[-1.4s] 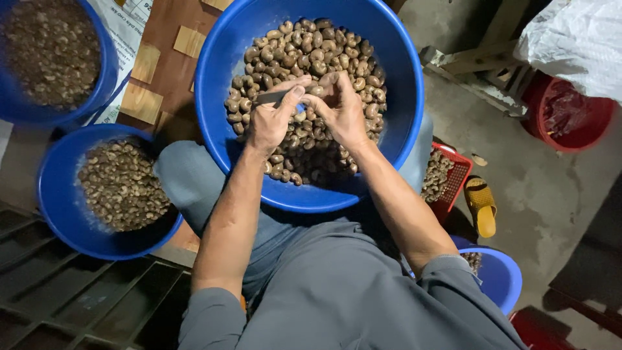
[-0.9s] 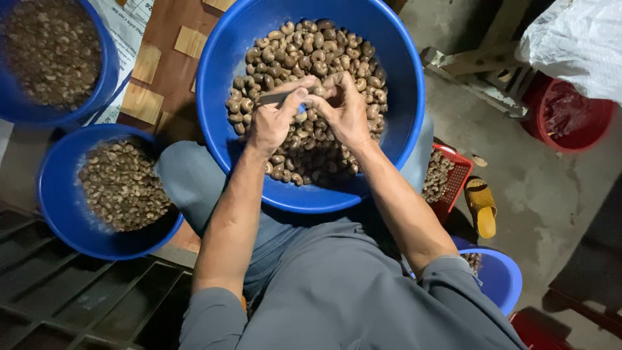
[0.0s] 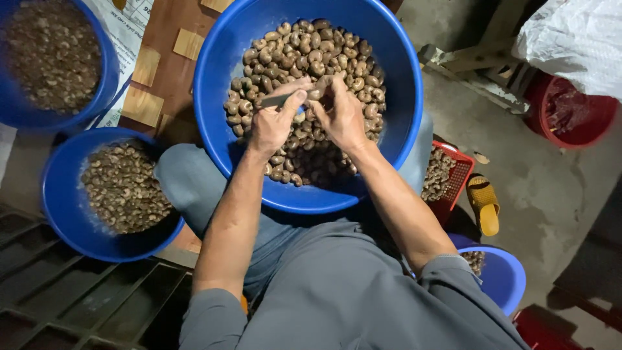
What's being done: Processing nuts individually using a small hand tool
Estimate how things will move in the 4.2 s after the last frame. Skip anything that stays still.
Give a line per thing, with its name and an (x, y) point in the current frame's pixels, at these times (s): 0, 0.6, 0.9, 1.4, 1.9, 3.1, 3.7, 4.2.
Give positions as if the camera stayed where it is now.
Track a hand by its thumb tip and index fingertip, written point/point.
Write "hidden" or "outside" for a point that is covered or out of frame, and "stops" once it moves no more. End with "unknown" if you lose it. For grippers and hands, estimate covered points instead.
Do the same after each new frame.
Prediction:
right hand: (309, 104)/(321, 87) (306, 94)/(311, 91) (314, 88)/(307, 74) (313, 90)/(306, 68) (316, 88)/(310, 71) (487, 235)/(497, 241) (349, 125)/(333, 109) (322, 99)/(319, 85)

